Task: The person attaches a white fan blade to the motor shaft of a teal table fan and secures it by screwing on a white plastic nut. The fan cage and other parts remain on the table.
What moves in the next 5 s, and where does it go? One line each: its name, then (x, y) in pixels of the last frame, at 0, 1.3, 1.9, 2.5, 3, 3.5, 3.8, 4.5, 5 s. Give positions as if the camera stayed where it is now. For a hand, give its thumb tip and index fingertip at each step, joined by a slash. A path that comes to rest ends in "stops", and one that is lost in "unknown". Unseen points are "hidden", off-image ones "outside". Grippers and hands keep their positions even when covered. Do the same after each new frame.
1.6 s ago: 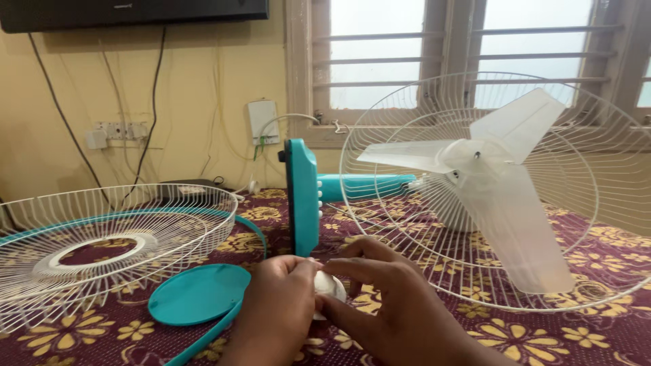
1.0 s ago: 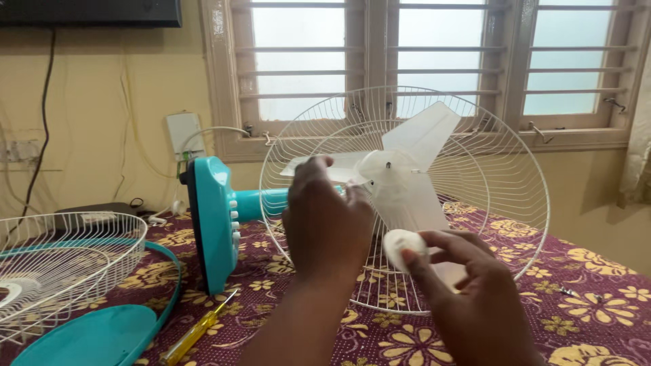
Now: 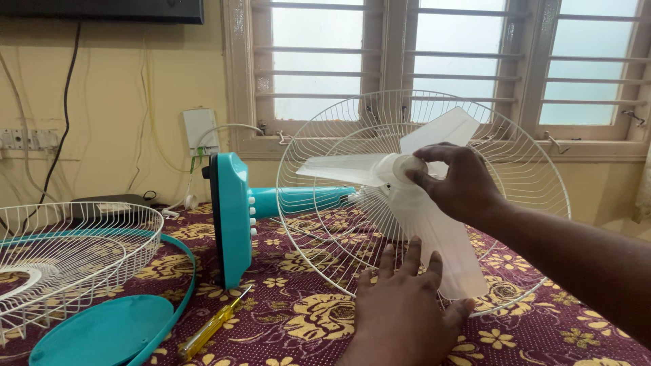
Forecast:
white plastic blade nut: (410, 169) (434, 140) (419, 158) (406, 165) stops
right hand: (408, 174)/(415, 155) (448, 134)/(434, 139) (421, 159)/(418, 148) (403, 171)/(401, 150) (398, 175)/(412, 156) (394, 166)/(423, 164) (392, 162)/(428, 163) (405, 166)/(403, 151) (401, 172)/(400, 153)

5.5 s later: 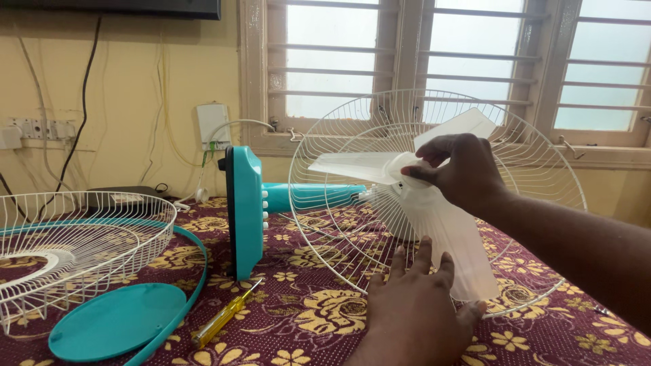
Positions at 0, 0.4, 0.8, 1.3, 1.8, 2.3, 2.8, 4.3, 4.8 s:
white plastic blade nut: (415, 171) (444, 135) (444, 137) (421, 166) stops
right hand: (406, 171)/(420, 157) (459, 128)/(456, 133) (463, 131)/(451, 133) (417, 164)/(426, 139) (419, 168)/(426, 151) (424, 173)/(422, 157) (414, 168)/(422, 150) (419, 171)/(412, 152) (417, 165)/(432, 129)

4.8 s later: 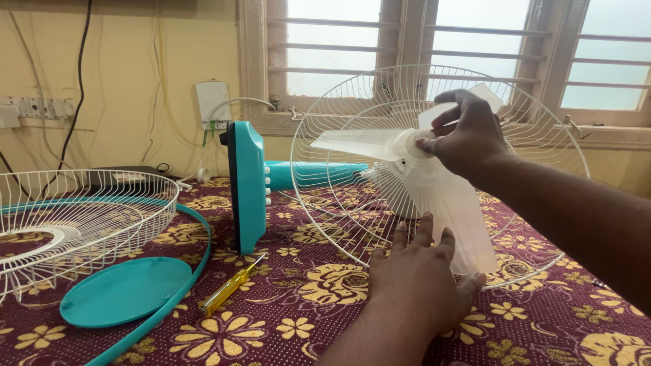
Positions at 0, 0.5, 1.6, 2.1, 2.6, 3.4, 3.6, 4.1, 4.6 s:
right hand: (419, 145)/(435, 108) (414, 146)/(438, 119) (414, 146)/(424, 134) (424, 152)/(419, 135) (417, 145)/(429, 117) (422, 145)/(427, 115) (413, 146)/(442, 114) (419, 146)/(426, 122) (410, 144)/(431, 120)

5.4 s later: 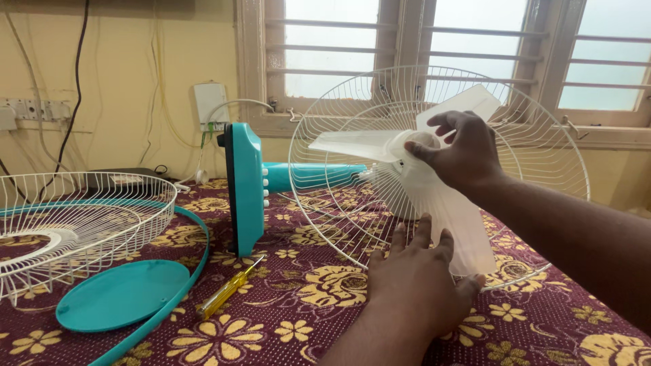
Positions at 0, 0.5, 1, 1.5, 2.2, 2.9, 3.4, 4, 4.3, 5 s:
right hand: (410, 147)/(432, 123) (416, 148)/(424, 122) (416, 150)/(418, 131) (413, 149)/(427, 134) (404, 153)/(405, 148) (423, 147)/(438, 132) (413, 153)/(421, 137) (411, 155)/(414, 141) (416, 150)/(407, 144) (409, 153)/(417, 134)

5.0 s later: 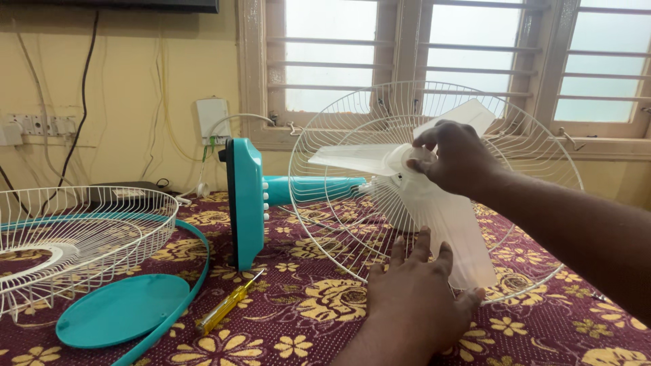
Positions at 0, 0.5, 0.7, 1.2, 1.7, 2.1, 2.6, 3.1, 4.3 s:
right hand: (409, 164)/(416, 145) (419, 167)/(408, 151) (413, 167)/(417, 142) (406, 170)/(434, 150) (414, 166)/(427, 154) (406, 161)/(434, 146) (408, 162)/(427, 152) (416, 162)/(413, 150) (413, 168)/(423, 155)

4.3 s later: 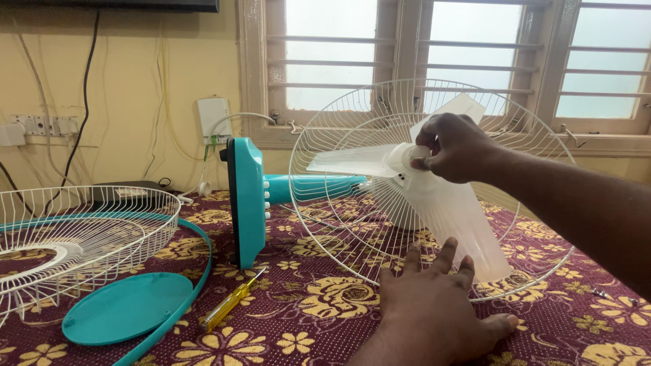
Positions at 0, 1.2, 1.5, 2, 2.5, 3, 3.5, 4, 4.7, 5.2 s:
left hand: (512, 326)/(461, 258) (510, 328)/(464, 257) (512, 326)/(464, 255) (510, 328)/(465, 256) (509, 326)/(465, 256) (508, 325)/(465, 256) (510, 324)/(467, 254) (508, 325)/(465, 257) (508, 324)/(466, 258) (509, 323)/(456, 233)

